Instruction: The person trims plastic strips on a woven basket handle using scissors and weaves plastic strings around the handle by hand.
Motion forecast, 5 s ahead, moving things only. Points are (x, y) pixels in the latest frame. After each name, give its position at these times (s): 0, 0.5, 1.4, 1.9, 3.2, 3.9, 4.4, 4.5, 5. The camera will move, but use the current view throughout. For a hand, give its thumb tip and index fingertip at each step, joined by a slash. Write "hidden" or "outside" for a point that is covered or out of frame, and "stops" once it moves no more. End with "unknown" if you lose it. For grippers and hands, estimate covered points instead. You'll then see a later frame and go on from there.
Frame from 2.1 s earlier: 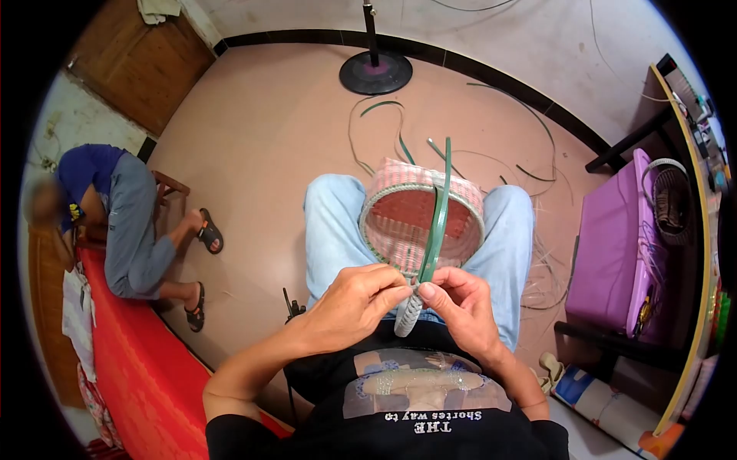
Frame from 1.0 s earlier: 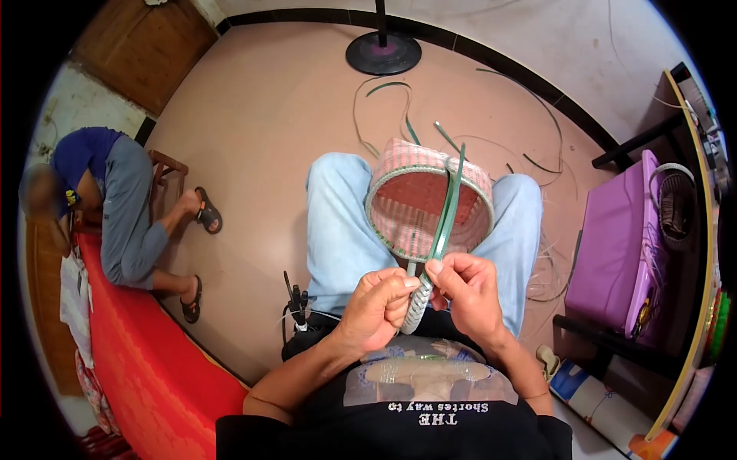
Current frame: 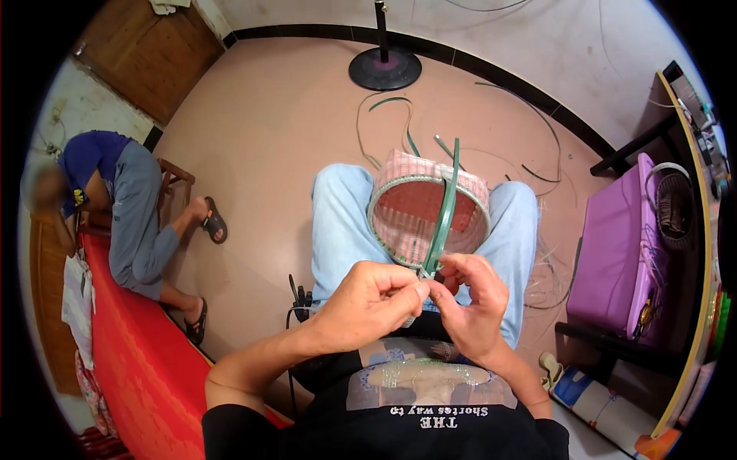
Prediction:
pink woven basket with green and grey handle: (430, 215) (429, 212) (436, 215) (436, 215) (437, 219) (446, 215) stops
long pale grey plastic string: (425, 281) (423, 319) (460, 240) (407, 244) (476, 205) (418, 218) (428, 216) (428, 216) (412, 225)
left hand: (428, 289)/(416, 317) (439, 264)/(440, 278) (429, 272)/(441, 280) (429, 266)/(440, 264) (425, 256)/(433, 246) (416, 213)/(419, 208) (428, 220)/(434, 219) (411, 206)/(414, 204) (444, 226)/(447, 217)
right hand: (430, 282)/(442, 269) (437, 285)/(441, 276) (449, 256)/(440, 263) (486, 230)/(460, 229) (677, 201)/(673, 208) (448, 271)/(456, 241) (465, 245)/(475, 238) (465, 240)/(475, 236) (469, 225)/(465, 207)

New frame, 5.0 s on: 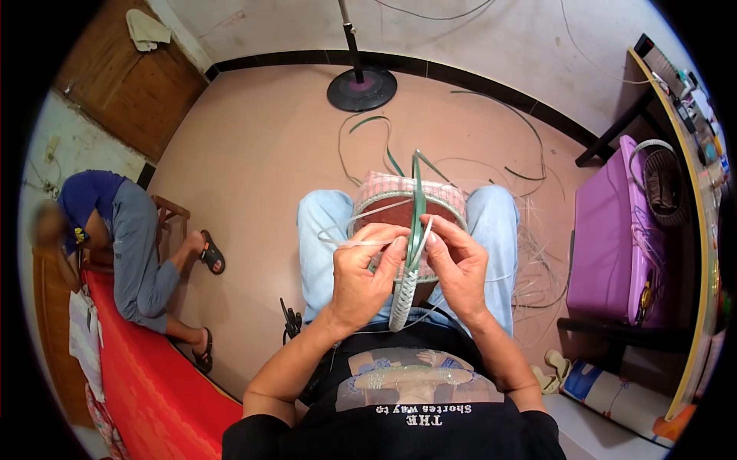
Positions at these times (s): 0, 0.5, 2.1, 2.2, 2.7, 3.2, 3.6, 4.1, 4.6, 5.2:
pink woven basket with green and grey handle: (410, 228) (407, 222) (398, 231) (402, 231) (398, 229) (394, 230) (394, 226) (398, 223) (406, 222) (411, 223)
long pale grey plastic string: (374, 243) (374, 239) (484, 296) (490, 316) (456, 280) (448, 278) (423, 279) (437, 293) (435, 293) (423, 294)
left hand: (402, 241)/(405, 232) (404, 244)/(402, 236) (409, 264)/(419, 256) (411, 266)/(421, 257) (409, 264)/(418, 256) (411, 264)/(418, 258) (413, 271)/(419, 264) (415, 280)/(418, 284) (400, 270)/(424, 282) (406, 285)/(422, 281)
right hand: (430, 237)/(425, 220) (421, 243)/(399, 236) (550, 312)/(568, 291) (538, 274)/(542, 254) (495, 286)/(495, 285) (535, 402)/(542, 398) (434, 269)/(431, 276) (458, 293)/(456, 306) (459, 300)/(456, 311) (434, 304)/(434, 314)

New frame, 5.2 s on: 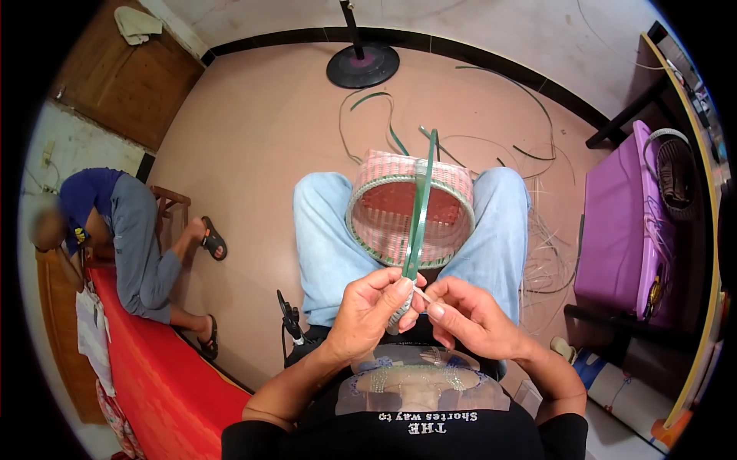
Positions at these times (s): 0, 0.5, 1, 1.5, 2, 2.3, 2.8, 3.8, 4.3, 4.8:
pink woven basket with green and grey handle: (410, 214) (410, 211) (409, 213) (416, 214) (410, 218) (405, 218) (402, 220) (370, 239) (353, 248) (360, 233)
long pale grey plastic string: (423, 294) (418, 291) (418, 299) (424, 300) (421, 295) (406, 276) (383, 242) (470, 248) (497, 250) (473, 228)
left hand: (404, 285)/(422, 279) (394, 276)/(420, 278) (411, 292)/(415, 292) (414, 294)/(425, 294) (416, 299)/(424, 295) (412, 285)/(418, 295) (392, 261)/(418, 285) unknown
right hand: (435, 307)/(435, 316) (430, 296)/(425, 305) (431, 300)/(426, 308) (437, 307)/(434, 312) (441, 296)/(438, 312) (414, 263)/(415, 278) (429, 262)/(417, 244) unknown

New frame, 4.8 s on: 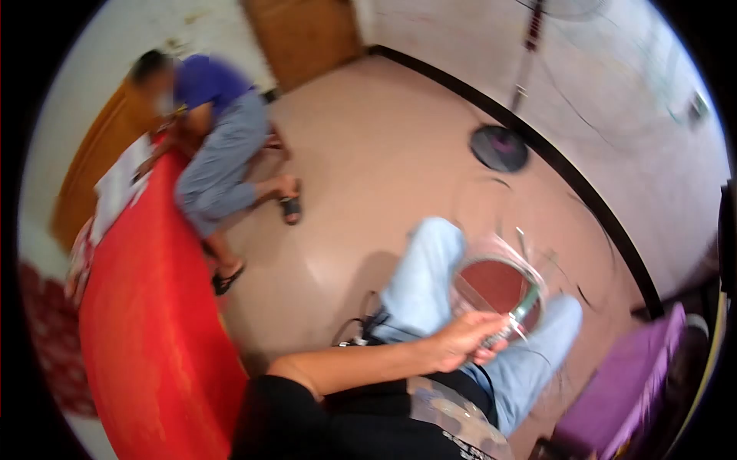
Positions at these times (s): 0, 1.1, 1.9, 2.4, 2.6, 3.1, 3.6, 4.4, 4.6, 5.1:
pink woven basket with green and grey handle: (499, 290) (529, 299) (540, 300) stops
long pale grey plastic string: (519, 332) (551, 390) (551, 308) (539, 296) (543, 300) (529, 303) (400, 290) (473, 312) (551, 347) (418, 306)
left hand: (507, 320)/(515, 331) (514, 325)/(521, 325) (532, 308)/(539, 295) (540, 310)/(552, 277) (541, 310)/(553, 283) (516, 307)/(519, 310) (247, 188)/(242, 216) (313, 212)/(319, 205) (502, 310)/(517, 298) (273, 196)/(268, 192)
right hand: (582, 449)/(598, 437) (542, 364)/(556, 355) (572, 302)/(560, 306) (563, 295)/(555, 302) (571, 293)/(562, 300) (519, 334)/(515, 330) (530, 336)/(527, 320) (524, 337)/(522, 327) stops

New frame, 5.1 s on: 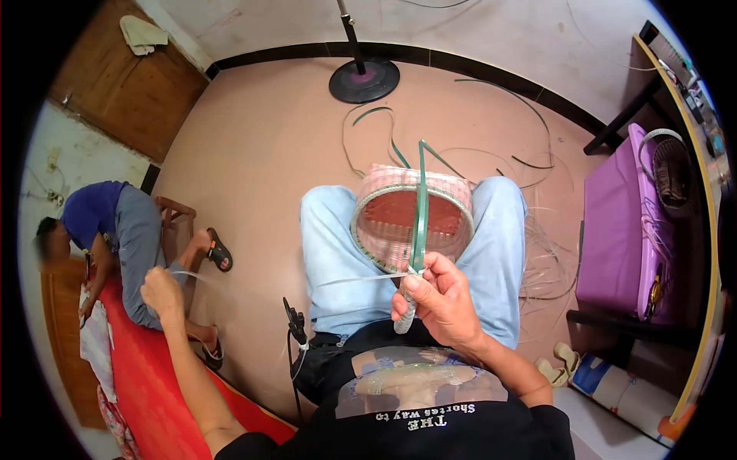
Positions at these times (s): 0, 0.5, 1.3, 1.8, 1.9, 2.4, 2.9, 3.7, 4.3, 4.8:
pink woven basket with green and grey handle: (412, 225) (408, 220) (404, 217) (399, 221) (399, 222) (395, 227) (396, 224) (404, 224) (388, 229) (387, 234)
long pale grey plastic string: (346, 279) (409, 277) (395, 284) (392, 284) (392, 286) (398, 294) (405, 341) (444, 276) (538, 280) (344, 238)
left hand: (167, 277)/(162, 276) (396, 276)/(391, 277) (377, 281)/(355, 298) (375, 278)/(354, 295) (374, 282)/(353, 301) (389, 298)/(376, 329) (413, 263)/(421, 275) (403, 266)/(422, 271) (403, 264)/(396, 258) (218, 235)/(224, 220)
right hand: (410, 281)/(409, 271) (409, 282)/(410, 276) (415, 277)/(412, 282) (416, 277)/(420, 287) (413, 280)/(417, 289) (406, 298)/(414, 274) (416, 294)/(422, 292) (439, 227)/(439, 238) (625, 228)/(622, 230) (620, 249)/(620, 248)

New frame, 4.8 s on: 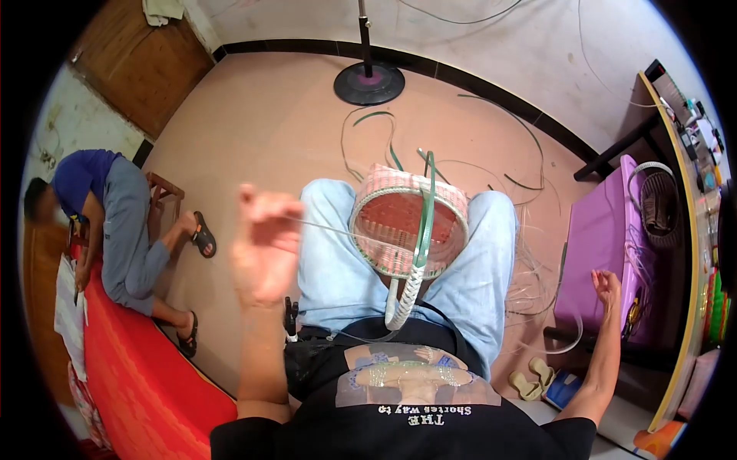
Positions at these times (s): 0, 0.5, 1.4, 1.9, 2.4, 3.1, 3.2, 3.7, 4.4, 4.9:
pink woven basket with green and grey handle: (410, 227) (423, 230) (420, 229) (422, 230) (410, 227) (429, 226) (424, 224) (421, 224) (433, 216) (432, 214)
long pale grey plastic string: (346, 232) (321, 245) (365, 234) (444, 266) (433, 277) (439, 271) (453, 260) (435, 317) (433, 301) (431, 272)
left hand: (238, 208)/(246, 193) (218, 201)/(232, 177) (391, 243)/(398, 251) (427, 275)/(433, 260) (412, 258)/(428, 248) (424, 262)/(433, 251) (423, 261)/(433, 247) (425, 261)/(434, 238) (418, 242)/(427, 241) (411, 233)/(409, 249)
right hand: (602, 270)/(603, 269) (444, 271)/(440, 257) (417, 258)/(419, 243) (460, 275)/(448, 281) (551, 375)/(552, 377) (457, 281)/(454, 281) (497, 272)/(492, 278) (548, 350)/(554, 347) (441, 244)/(439, 259) (445, 241)/(433, 251)

